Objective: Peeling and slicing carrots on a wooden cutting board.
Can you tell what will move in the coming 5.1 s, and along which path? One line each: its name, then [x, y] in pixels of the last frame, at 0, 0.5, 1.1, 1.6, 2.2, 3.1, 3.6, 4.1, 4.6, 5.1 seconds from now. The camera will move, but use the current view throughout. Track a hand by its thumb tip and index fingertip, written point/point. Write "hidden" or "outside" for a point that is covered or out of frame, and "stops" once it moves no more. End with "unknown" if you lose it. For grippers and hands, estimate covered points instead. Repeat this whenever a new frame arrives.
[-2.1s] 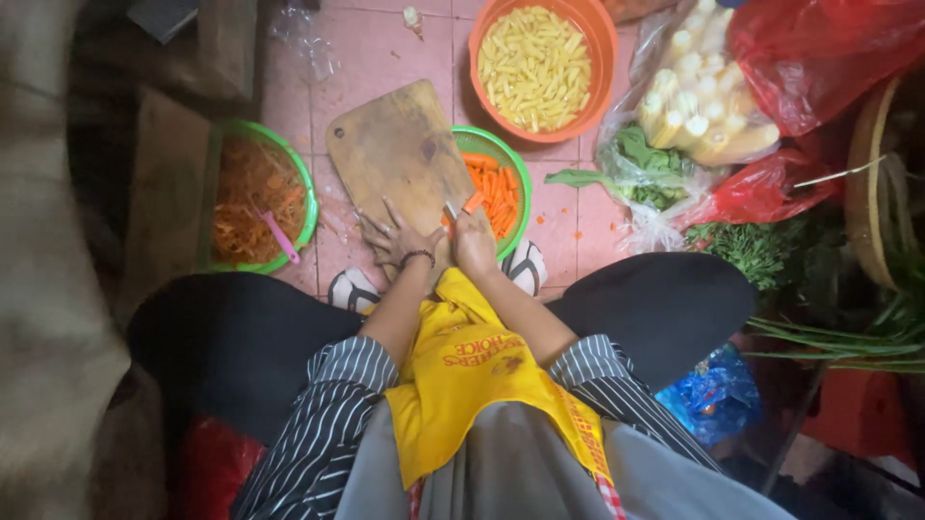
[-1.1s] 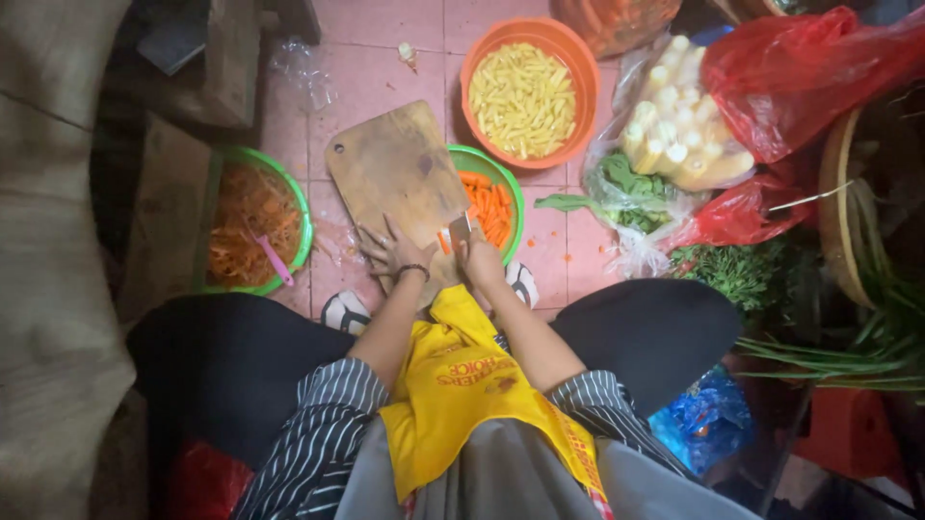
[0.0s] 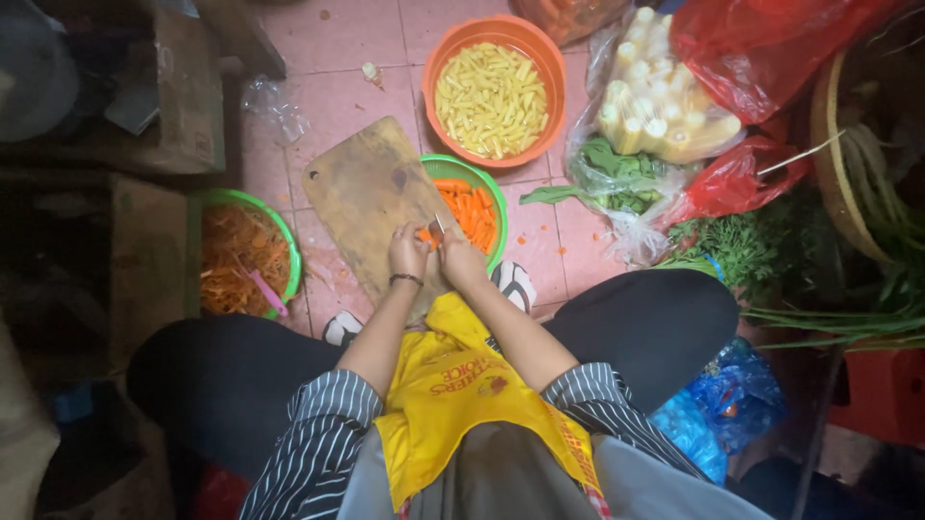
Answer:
small cleaver knife: [438, 228] [436, 234] [430, 232] [429, 235] [434, 235] [420, 241] [418, 242] [453, 211] [438, 217] [423, 214]
left hand: [427, 246]/[423, 228] [426, 247]/[422, 234] [427, 248]/[422, 241] [428, 250]/[424, 243] [410, 247]/[411, 243] [418, 244]/[415, 243] [414, 244]/[413, 246] [430, 245]/[424, 231] [410, 206]/[406, 212] [409, 227]/[408, 225]
right hand: [440, 245]/[449, 240] [440, 246]/[448, 242] [437, 247]/[443, 242] [436, 250]/[442, 245] [438, 247]/[447, 243] [432, 251]/[436, 246] [427, 249]/[431, 245] [454, 223]/[464, 220] [440, 229]/[451, 227] [431, 230]/[438, 222]

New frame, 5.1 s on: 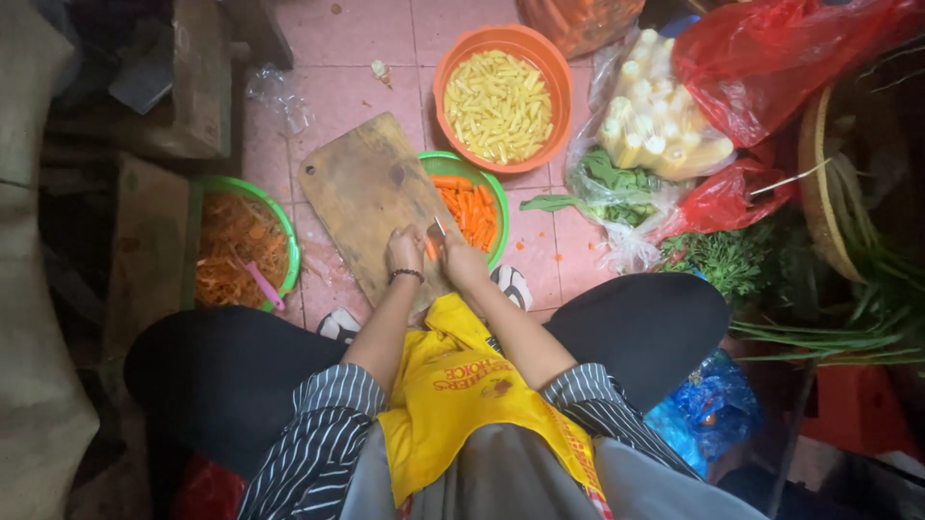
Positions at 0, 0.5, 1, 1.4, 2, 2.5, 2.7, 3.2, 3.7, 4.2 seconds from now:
wooden cutting board: [376, 211] [376, 211] [389, 212] [366, 226] [372, 232] [417, 241] [421, 239] [410, 229] stops
small cleaver knife: [437, 230] [430, 238] [412, 247] [506, 194] [494, 181] [477, 197] [481, 201] [428, 230] [455, 225] [436, 237]
short carrot piece: hidden hidden hidden hidden hidden [468, 191] [474, 191] [454, 216] [432, 243] [435, 250]
left hand: [420, 241]/[419, 239] [421, 243]/[423, 245] [380, 241]/[329, 241] [353, 245]/[306, 239] [355, 254]/[313, 245] [389, 268]/[366, 256] [390, 263]/[375, 249] [387, 250]/[369, 238] [425, 243]/[420, 238] [434, 245]/[432, 245]
right hand: [444, 247]/[451, 238] [439, 250]/[443, 247] [423, 258]/[431, 249] [502, 210]/[508, 206] [494, 197]/[502, 191] [480, 207]/[487, 199] [480, 212]/[488, 210] [439, 233]/[443, 216] [458, 239]/[466, 227] [444, 251]/[457, 246]

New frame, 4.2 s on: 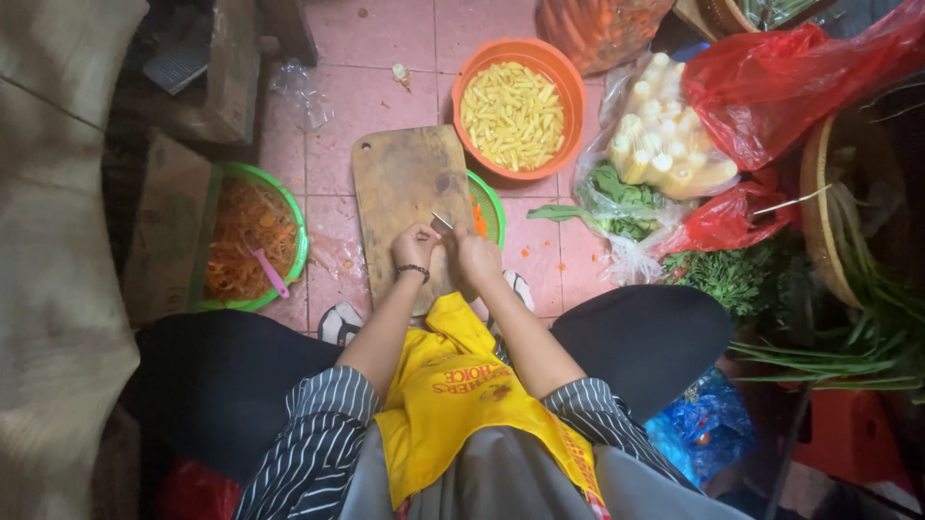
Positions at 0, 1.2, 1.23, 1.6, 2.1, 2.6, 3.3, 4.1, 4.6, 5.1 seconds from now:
wooden cutting board: [413, 217] [413, 217] [413, 217] [416, 217] [415, 209] [407, 194] stops
small cleaver knife: [441, 224] [450, 234] [450, 232] [435, 232] [428, 235] [443, 229] [455, 205] [432, 209] [431, 210] [440, 212]
short carrot piece: [438, 238] [442, 245] [439, 248] [434, 241] [434, 241] [434, 241] [432, 220] stops
left hand: [437, 236]/[434, 235] [435, 247]/[437, 239] [433, 247]/[437, 241] [430, 246]/[363, 215] [429, 248]/[367, 213] [413, 223]/[400, 201] [425, 216]/[421, 209] [428, 222]/[426, 219] [423, 224]/[422, 219] [410, 216]/[401, 212]
right hand: [448, 238]/[461, 234] [452, 251]/[460, 243] [453, 250]/[462, 242] [448, 248]/[452, 238] [444, 248]/[445, 241] [452, 245]/[457, 238] [456, 224]/[464, 221] [439, 227]/[443, 216] [443, 226]/[446, 221] [445, 221]/[455, 214]

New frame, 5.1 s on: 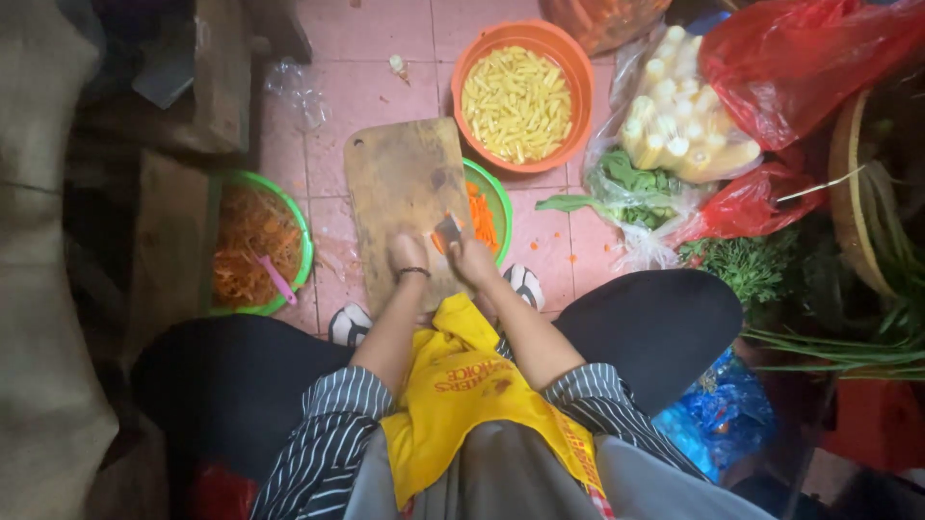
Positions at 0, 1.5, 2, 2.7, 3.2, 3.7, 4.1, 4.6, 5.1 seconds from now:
wooden cutting board: [408, 211] [372, 236] [372, 236] [423, 228] stops
small cleaver knife: [448, 230] [430, 239] [455, 213] [487, 218] [477, 220] [469, 225] [470, 230] [538, 233] [485, 225]
long peeled carrot: hidden [455, 191] [483, 195] [441, 234] [427, 245] [422, 259] [423, 260] [432, 235] [431, 257]
left hand: [418, 232]/[409, 229] [354, 258]/[311, 253] [356, 259]/[311, 254] [424, 240]/[396, 216] [442, 253]/[449, 232] [442, 262]/[468, 243] [446, 263]/[469, 247] [427, 234]/[412, 204] [409, 263]/[387, 267]
right hand: [454, 240]/[464, 231] [429, 240]/[422, 232] [452, 218]/[446, 209] [486, 224]/[491, 220] [484, 239]/[489, 231] [480, 246]/[481, 237] [478, 242]/[478, 241] [519, 264]/[540, 242] [493, 244]/[499, 228]

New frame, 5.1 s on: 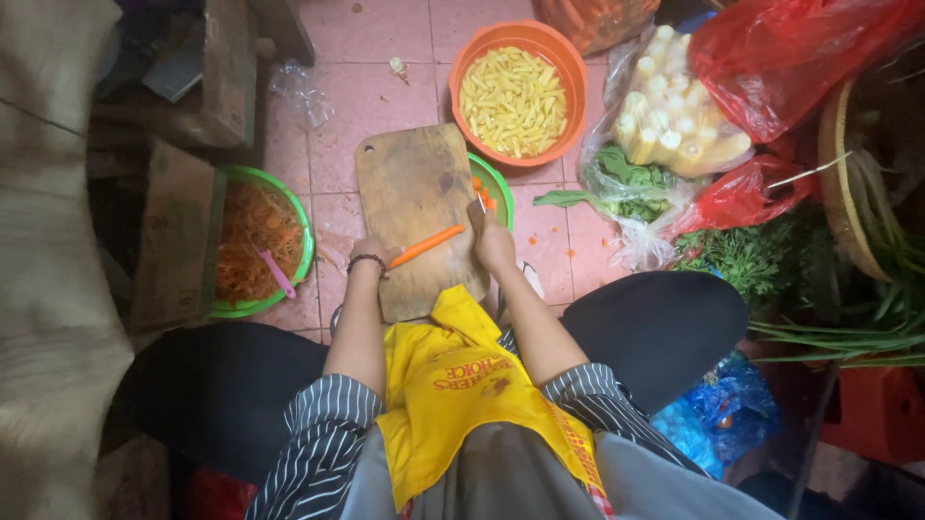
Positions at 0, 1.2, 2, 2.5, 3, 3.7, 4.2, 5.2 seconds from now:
wooden cutting board: [421, 220] [417, 225] [406, 205] stops
small cleaver knife: [477, 211] [535, 214] [485, 210] [448, 218] [444, 223] [446, 229] [428, 233] [479, 233]
long peeled carrot: [426, 246] [431, 252] [446, 238] [444, 232] [444, 238] [447, 244] [429, 248] [439, 234]
left hand: [404, 250]/[383, 256] [398, 266]/[387, 255] [423, 258]/[407, 243] [413, 254]/[409, 244] [415, 258]/[411, 249] [416, 263]/[418, 251] [420, 260]/[422, 244] [436, 253]/[419, 225]
right hand: [486, 229]/[491, 214] [525, 229]/[536, 222] [487, 222]/[499, 216] [454, 234]/[460, 229] [451, 237]/[454, 234] [455, 229]/[455, 238] [440, 250]/[442, 245] [483, 240]/[488, 241]

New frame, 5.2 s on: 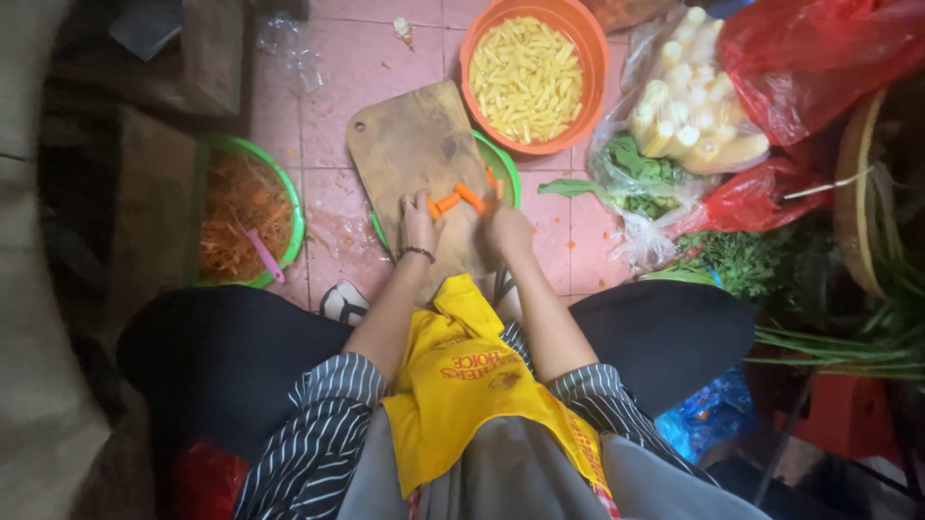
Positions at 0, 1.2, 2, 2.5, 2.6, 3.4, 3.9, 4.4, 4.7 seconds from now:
small cleaver knife: [490, 204] [467, 202] [467, 203] [463, 207] [462, 206] [465, 207] [464, 205] [463, 212] [503, 203]
short carrot piece: [471, 198] [452, 215] [454, 219] [452, 221] [453, 221] [454, 222] [457, 224] [455, 229] hidden
left hand: [443, 222]/[427, 191] [444, 223]/[450, 212] [450, 224]/[453, 213] [448, 220]/[448, 211] [449, 219]/[449, 211] [453, 222]/[453, 216] [447, 217]/[452, 217] [449, 224]/[451, 219] [480, 222]/[465, 194]
right hand: [493, 212]/[498, 213] [483, 219]/[481, 212] [472, 220]/[477, 215] [466, 219]/[474, 222] [466, 218]/[474, 221] [467, 226]/[472, 217] [470, 226]/[475, 225] [466, 226]/[474, 221] [504, 208]/[516, 211]

